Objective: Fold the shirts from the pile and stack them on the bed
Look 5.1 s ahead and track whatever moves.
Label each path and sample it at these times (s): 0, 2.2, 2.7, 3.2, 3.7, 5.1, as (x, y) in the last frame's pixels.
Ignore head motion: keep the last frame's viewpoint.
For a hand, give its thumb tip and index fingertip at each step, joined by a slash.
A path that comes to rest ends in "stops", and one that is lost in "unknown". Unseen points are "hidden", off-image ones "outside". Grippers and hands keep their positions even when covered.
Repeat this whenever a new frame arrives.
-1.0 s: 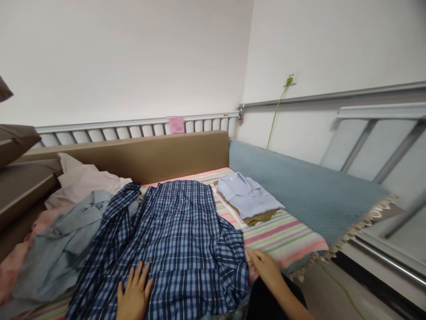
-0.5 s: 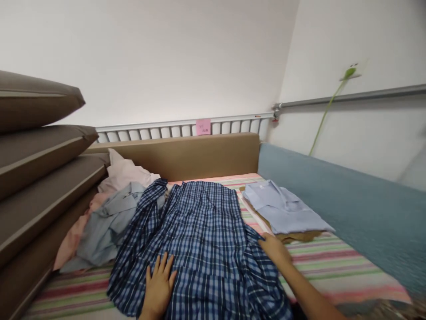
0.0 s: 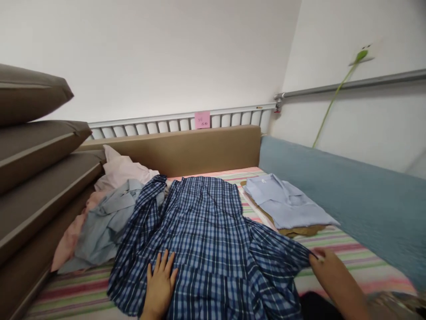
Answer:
blue plaid shirt: hidden (206, 223) (201, 239) (203, 245) (205, 250) (203, 251)
left hand: (174, 270)/(174, 254) (185, 205)/(183, 199) (161, 253)/(162, 240) (124, 315)/(120, 311) (135, 305)/outside (129, 311)/outside

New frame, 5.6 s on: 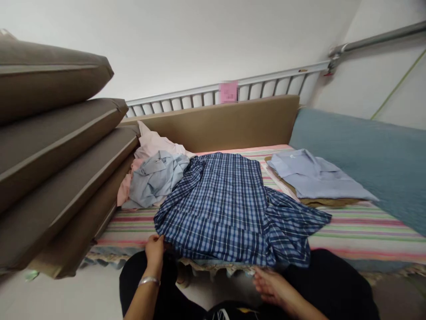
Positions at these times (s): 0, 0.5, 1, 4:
left hand: (163, 233)/(161, 234) (178, 233)/(185, 228) (210, 225)/(210, 213) (221, 273)/(219, 270)
right hand: (253, 266)/(255, 277) (309, 215)/(304, 212) unknown

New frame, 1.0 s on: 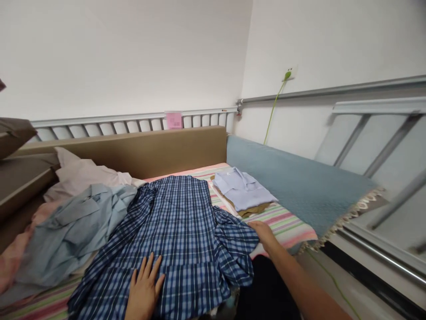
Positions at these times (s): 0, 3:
left hand: (160, 275)/(161, 257) outside

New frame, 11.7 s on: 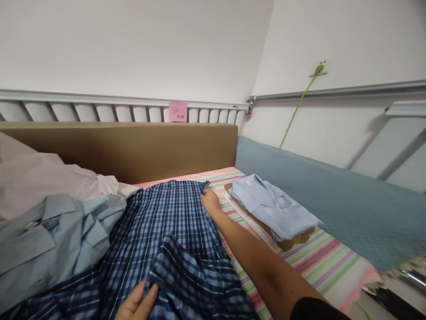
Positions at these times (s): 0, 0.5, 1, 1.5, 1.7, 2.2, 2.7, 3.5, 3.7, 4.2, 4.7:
blue plaid shirt: (170, 253) (150, 294) outside outside outside outside outside outside outside outside outside
right hand: (203, 195)/(201, 193) (180, 208)/(183, 201) outside outside outside outside outside outside outside outside outside

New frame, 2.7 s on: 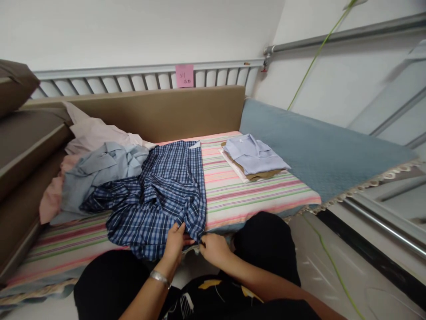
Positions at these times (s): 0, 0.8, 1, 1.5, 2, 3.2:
left hand: (188, 220)/(185, 225) (192, 225)/(189, 227) (192, 224)/(190, 225) (201, 239)/(194, 244) (188, 238)/(185, 241) (152, 199)/(145, 196)
right hand: (201, 245)/(203, 247) (201, 252)/(200, 244) (199, 248)/(202, 252) (209, 224)/(207, 230) (210, 200)/(207, 200) (199, 203)/(197, 193)

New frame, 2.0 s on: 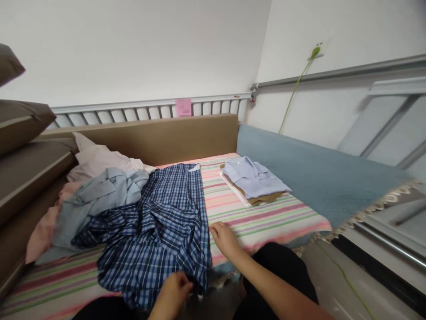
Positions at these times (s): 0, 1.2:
left hand: (191, 278)/(187, 283) (151, 229)/(145, 226)
right hand: (213, 229)/(210, 229) (202, 232)/(199, 220)

